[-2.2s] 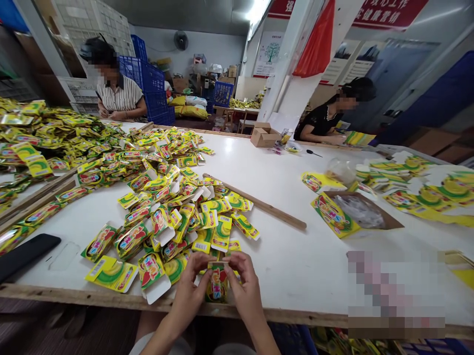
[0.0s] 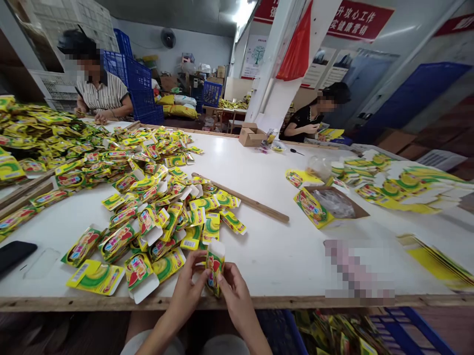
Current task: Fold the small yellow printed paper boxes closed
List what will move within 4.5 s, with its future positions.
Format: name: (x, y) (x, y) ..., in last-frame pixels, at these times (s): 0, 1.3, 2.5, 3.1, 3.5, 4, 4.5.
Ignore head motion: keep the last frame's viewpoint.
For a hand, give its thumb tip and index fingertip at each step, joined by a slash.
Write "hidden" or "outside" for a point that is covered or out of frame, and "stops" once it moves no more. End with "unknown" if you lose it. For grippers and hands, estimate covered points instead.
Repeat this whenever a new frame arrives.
small yellow printed paper box: (215, 268) (209, 278) hidden hidden hidden hidden hidden
small yellow printed paper box: (199, 253) (199, 253) (199, 253) (216, 269) (210, 271) (210, 275) (210, 277)
left hand: (209, 267)/(207, 254) (206, 267)/(210, 265) (202, 266)/(208, 264) (203, 270)/(201, 251) (201, 266)/(202, 252) (205, 261)/(208, 254) (209, 261)/(212, 258)
right hand: (221, 273)/(217, 268) (217, 266)/(215, 264) (310, 285)/(308, 278) (226, 256)/(222, 245) (219, 262)/(225, 252) (220, 255)/(218, 251) (216, 259)/(214, 258)

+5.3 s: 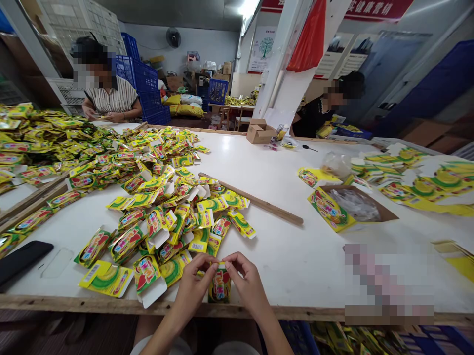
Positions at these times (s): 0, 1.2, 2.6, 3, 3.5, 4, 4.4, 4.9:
small yellow printed paper box: (242, 225) (242, 225) (218, 284) (220, 284) (218, 286) hidden hidden hidden
small yellow printed paper box: (212, 246) (212, 246) (212, 246) (212, 246) (212, 246) (206, 254) (216, 275) (216, 286)
left hand: (217, 263)/(220, 262) (215, 273)/(221, 269) (214, 271)/(218, 262) (217, 266)/(219, 261) (214, 273)/(219, 267) (206, 273)/(207, 255) (212, 273)/(210, 259) (216, 267)/(220, 259)
right hand: (225, 260)/(224, 264) (328, 293)/(317, 281) (226, 268)/(222, 262) (224, 264)/(222, 262) (228, 271)/(223, 270) (319, 296)/(319, 290) (229, 268)/(236, 256) (227, 265)/(224, 266)

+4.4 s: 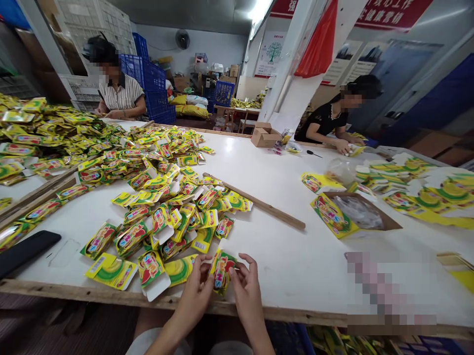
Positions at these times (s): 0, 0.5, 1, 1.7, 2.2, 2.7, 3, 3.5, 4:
small yellow printed paper box: (221, 271) (222, 281) (224, 281) (224, 281) hidden hidden hidden hidden hidden
small yellow printed paper box: (224, 228) (224, 228) (224, 228) (224, 228) (224, 228) (224, 228) (224, 228) (234, 251) (217, 281)
left hand: (215, 271)/(213, 258) (219, 266)/(222, 258) (223, 263)/(226, 261) (222, 266)/(226, 264) (215, 266)/(219, 263) (217, 268)/(221, 267) (215, 268)/(218, 267) (214, 268)/(212, 251) (216, 266)/(216, 262)
right hand: (232, 267)/(238, 256) (229, 264)/(226, 265) stops

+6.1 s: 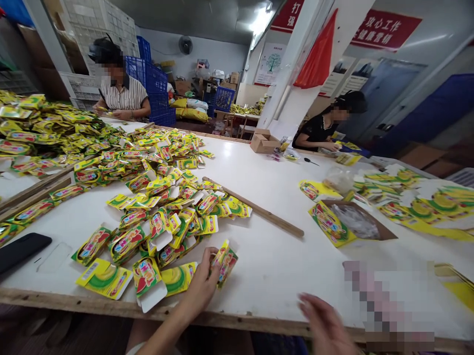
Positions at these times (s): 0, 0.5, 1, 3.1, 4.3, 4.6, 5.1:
small yellow printed paper box: (224, 263) (225, 283) (223, 290) hidden hidden hidden hidden
small yellow printed paper box: (178, 278) (178, 278) (178, 278) (178, 276) (212, 288) (209, 289) (208, 292)
left hand: (221, 262)/(221, 254) (221, 280)/(218, 255) (216, 282)/(218, 261) (122, 301)/(166, 273) (209, 281)/(211, 266) (208, 270)/(209, 259) (209, 271)/(211, 269)
right hand: (303, 302)/(303, 297) (235, 274)/(237, 263) (227, 274)/(224, 268) (273, 297)/(271, 293) (223, 273)/(220, 268) (222, 268)/(221, 264) (218, 271)/(215, 271)

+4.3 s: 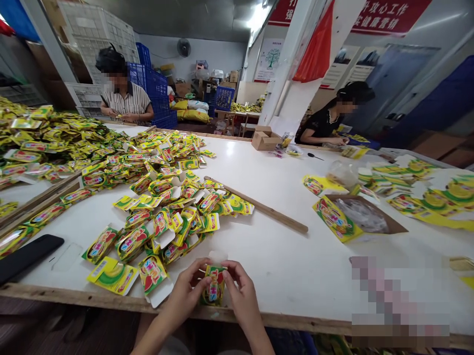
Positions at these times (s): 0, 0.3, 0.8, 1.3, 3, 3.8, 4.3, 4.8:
small yellow printed paper box: (208, 223) (208, 223) (208, 223) (208, 223) (210, 230) (220, 285) stops
left hand: (211, 277)/(213, 263) (210, 267)/(210, 256) (211, 267)/(213, 265) (212, 264)/(215, 262) (215, 243)/(221, 231) (217, 270)/(213, 258) (216, 272)/(215, 265) (217, 273)/(221, 270)
right hand: (224, 269)/(222, 264) (223, 265)/(222, 260) (219, 267)/(217, 267) (219, 263)/(217, 264) (312, 303)/(318, 295) (230, 275)/(229, 264) (229, 267)/(230, 263) (228, 271)/(223, 268)

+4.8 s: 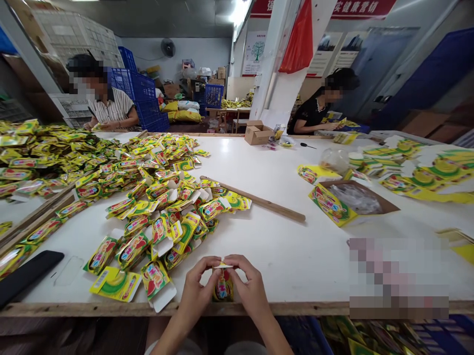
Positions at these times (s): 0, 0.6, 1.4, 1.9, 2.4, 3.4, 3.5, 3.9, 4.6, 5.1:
small yellow printed paper box: (223, 283) (222, 282) (220, 283) (232, 279) hidden hidden hidden hidden hidden hidden
small yellow printed paper box: (185, 232) (185, 232) (185, 232) (185, 232) (187, 227) (214, 282) (215, 282) (214, 281) (214, 281) (239, 280)
left hand: (219, 270)/(223, 267) (219, 267)/(221, 265) (219, 265)/(214, 267) (216, 268)/(215, 254) (187, 236)/(188, 222) (213, 263)/(217, 264) (213, 262)/(216, 261) (212, 261)/(209, 245) (215, 259)/(216, 259) (197, 263)/(201, 253)
right hand: (229, 267)/(224, 265) (228, 264)/(224, 264) (222, 261)/(219, 265) (244, 274)/(238, 268) (289, 284)/(289, 277) (225, 268)/(223, 256) (225, 267)/(223, 256) (223, 261)/(222, 260) (220, 257)/(219, 260) (256, 269)/(252, 267)

